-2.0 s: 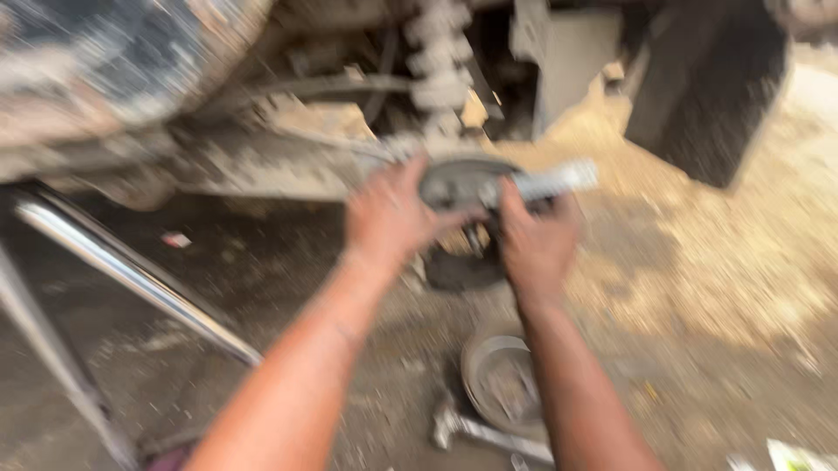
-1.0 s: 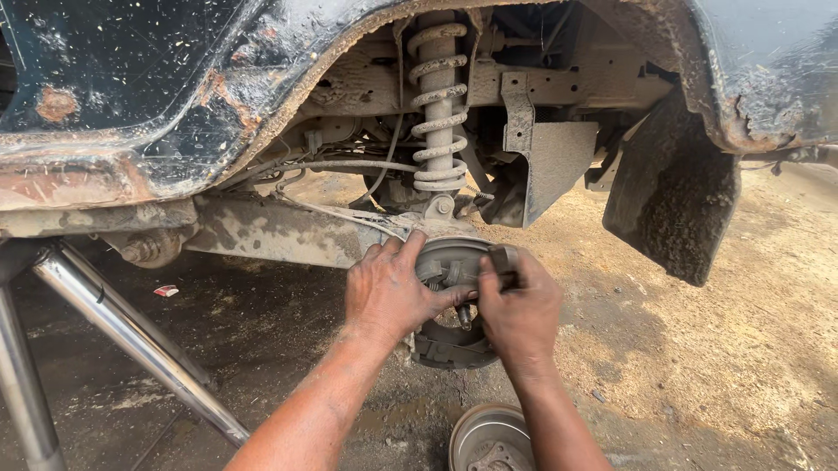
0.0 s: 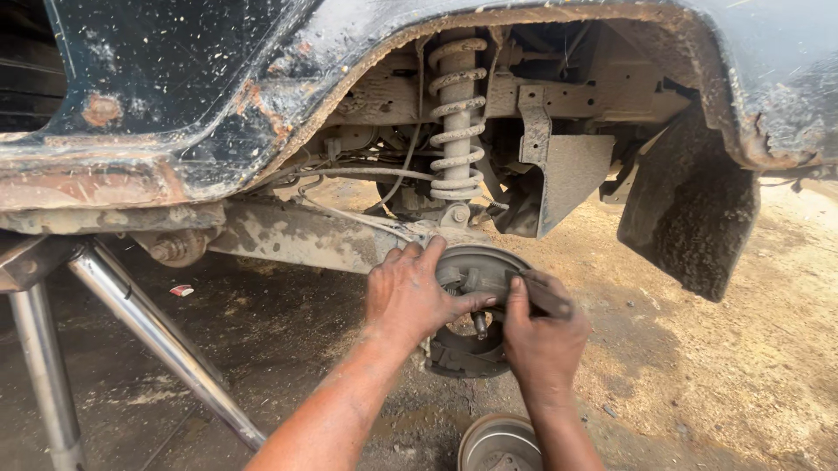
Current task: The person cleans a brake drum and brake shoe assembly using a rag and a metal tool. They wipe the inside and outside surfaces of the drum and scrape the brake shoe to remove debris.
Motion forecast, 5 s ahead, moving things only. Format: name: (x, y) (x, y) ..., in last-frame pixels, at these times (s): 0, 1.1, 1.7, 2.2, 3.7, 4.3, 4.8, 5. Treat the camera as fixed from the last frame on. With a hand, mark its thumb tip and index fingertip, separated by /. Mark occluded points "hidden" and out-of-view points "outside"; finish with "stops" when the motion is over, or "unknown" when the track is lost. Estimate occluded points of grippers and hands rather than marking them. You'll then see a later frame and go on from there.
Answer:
flat metal scraper blade: (541, 294) (559, 319) (564, 315) (541, 298) (510, 237) (542, 259) (516, 249) (522, 243)
right hand: (510, 278)/(516, 269) (532, 305)/(525, 304) (520, 292)/(515, 294) (513, 286)/(506, 289) (493, 259)/(506, 264) (518, 261)/(525, 262) (487, 263)/(494, 260) (496, 259)/(503, 256)

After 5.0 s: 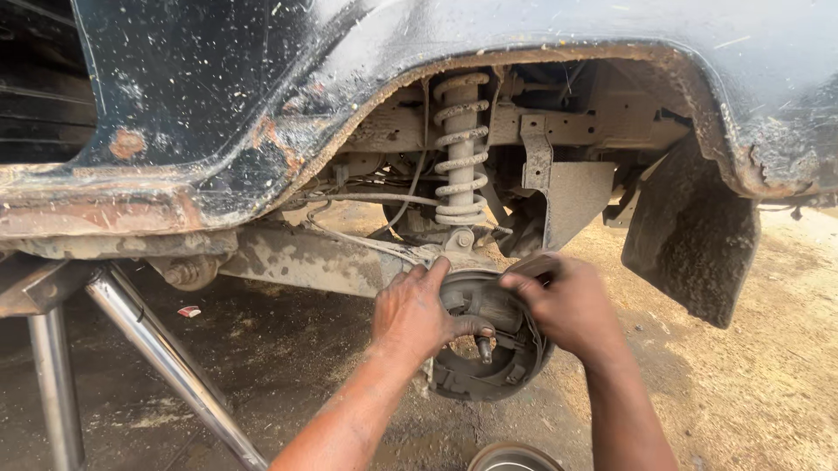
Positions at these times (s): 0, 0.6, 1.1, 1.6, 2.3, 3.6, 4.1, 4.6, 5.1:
flat metal scraper blade: (529, 270) (540, 273) (533, 281) (531, 291) (558, 306) (568, 291) (555, 302) (523, 278) (551, 298)
right hand: (503, 285)/(510, 282) (518, 276)/(519, 274) (514, 284)/(519, 287) (516, 292)/(529, 290) (537, 299)/(538, 297) (540, 284)/(531, 289) (519, 292)/(525, 291) (512, 282)/(525, 280) (516, 284)/(519, 283)

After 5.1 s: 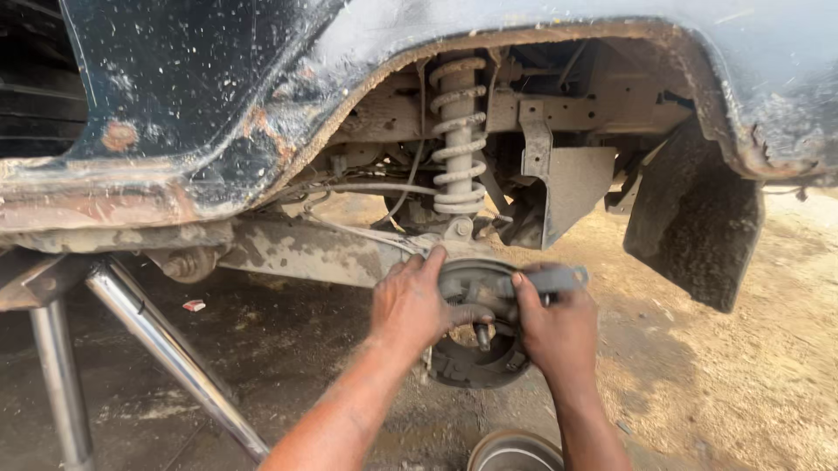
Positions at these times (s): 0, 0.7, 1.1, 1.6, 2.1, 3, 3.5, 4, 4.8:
flat metal scraper blade: (545, 281) (511, 293) (514, 298) (490, 291) (517, 311) (481, 290) (498, 308) (518, 300) (487, 280)
left hand: (483, 319)/(432, 243) (487, 322)/(438, 252) (485, 320)/(437, 254) (485, 320)/(436, 247) (485, 322)/(439, 248) (466, 303)/(437, 249) stops
right hand: (509, 268)/(513, 267) (520, 304)/(519, 288) (504, 293)/(511, 280) (497, 301)/(502, 280) (503, 305)/(511, 287) (494, 307)/(506, 285) (495, 314)/(514, 286) (499, 293)/(514, 280) (490, 288)/(501, 275)

